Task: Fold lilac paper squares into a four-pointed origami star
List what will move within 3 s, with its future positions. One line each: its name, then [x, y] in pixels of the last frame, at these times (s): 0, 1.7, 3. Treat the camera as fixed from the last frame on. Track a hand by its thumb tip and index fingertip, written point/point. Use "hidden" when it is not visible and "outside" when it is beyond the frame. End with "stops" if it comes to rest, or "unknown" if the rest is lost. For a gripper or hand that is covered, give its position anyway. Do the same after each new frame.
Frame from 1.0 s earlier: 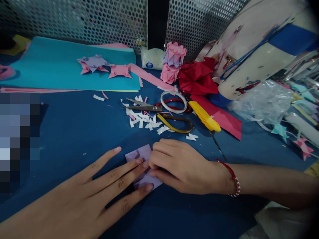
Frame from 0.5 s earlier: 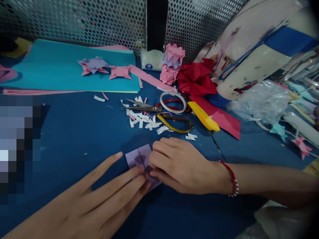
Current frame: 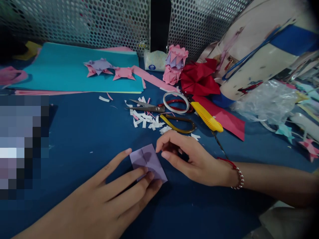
left hand: outside/[163, 183] [123, 223]/[138, 182] [118, 199]/[139, 188]
right hand: [158, 154]/[160, 156] [151, 183]/[156, 173] [143, 184]/[145, 182]

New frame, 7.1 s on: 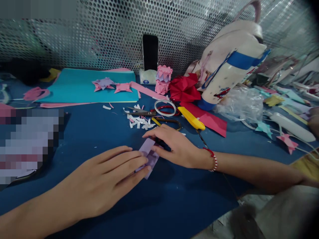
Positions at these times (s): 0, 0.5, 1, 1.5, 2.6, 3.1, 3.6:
folded lilac paper square: [148, 157] [147, 156] [135, 168] [146, 175] [145, 168] [145, 167] [145, 170]
left hand: [126, 172]/[148, 174] [131, 171]/[138, 157] [107, 172]/[128, 171] [138, 195]/[140, 178] [130, 225]/[146, 176] [129, 218]/[145, 172] [135, 224]/[146, 183]
right hand: [147, 147]/[142, 141] [146, 150]/[148, 148] [145, 176]/[140, 171] [148, 185]/[152, 183] [141, 167]/[149, 166] [144, 160]/[152, 166] [143, 161]/[150, 166]

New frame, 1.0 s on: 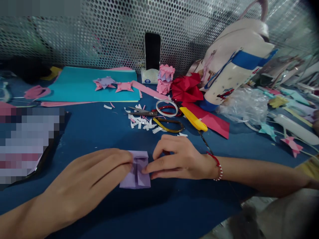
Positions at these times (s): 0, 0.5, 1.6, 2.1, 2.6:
folded lilac paper square: [136, 170] [147, 176] [146, 169] [146, 168] [146, 171]
left hand: [108, 173]/[129, 172] [139, 198]/[141, 179] [130, 228]/[147, 178] [129, 221]/[146, 174] [135, 226]/[147, 184]
right hand: [146, 179]/[141, 173] [149, 188]/[153, 185] [142, 168]/[150, 167] [145, 162]/[153, 168] [144, 162]/[150, 167]

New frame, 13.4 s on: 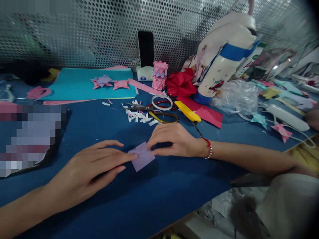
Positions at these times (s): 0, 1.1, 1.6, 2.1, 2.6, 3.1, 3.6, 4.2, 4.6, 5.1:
folded lilac paper square: [142, 156] [138, 160] [139, 163] [140, 167] [145, 169] [146, 170] [146, 171] [147, 173] stops
right hand: [146, 158]/[145, 153] [144, 169]/[148, 171] [146, 179]/[151, 179] [143, 191]/[152, 184] [146, 151]/[134, 146] [146, 150]/[147, 152] [150, 153]/[149, 159] [149, 156]/[148, 162] [148, 161]/[151, 165] [150, 162]/[151, 164]

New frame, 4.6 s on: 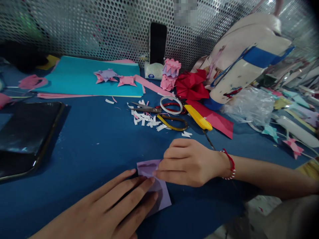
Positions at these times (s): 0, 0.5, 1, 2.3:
left hand: [146, 229]/[155, 198] [147, 228]/[155, 198] [148, 227]/[155, 199] [146, 229]/[153, 204]
right hand: [158, 175]/[158, 176] [158, 174]/[158, 175] [159, 186]/[162, 174] [159, 195]/[165, 176]

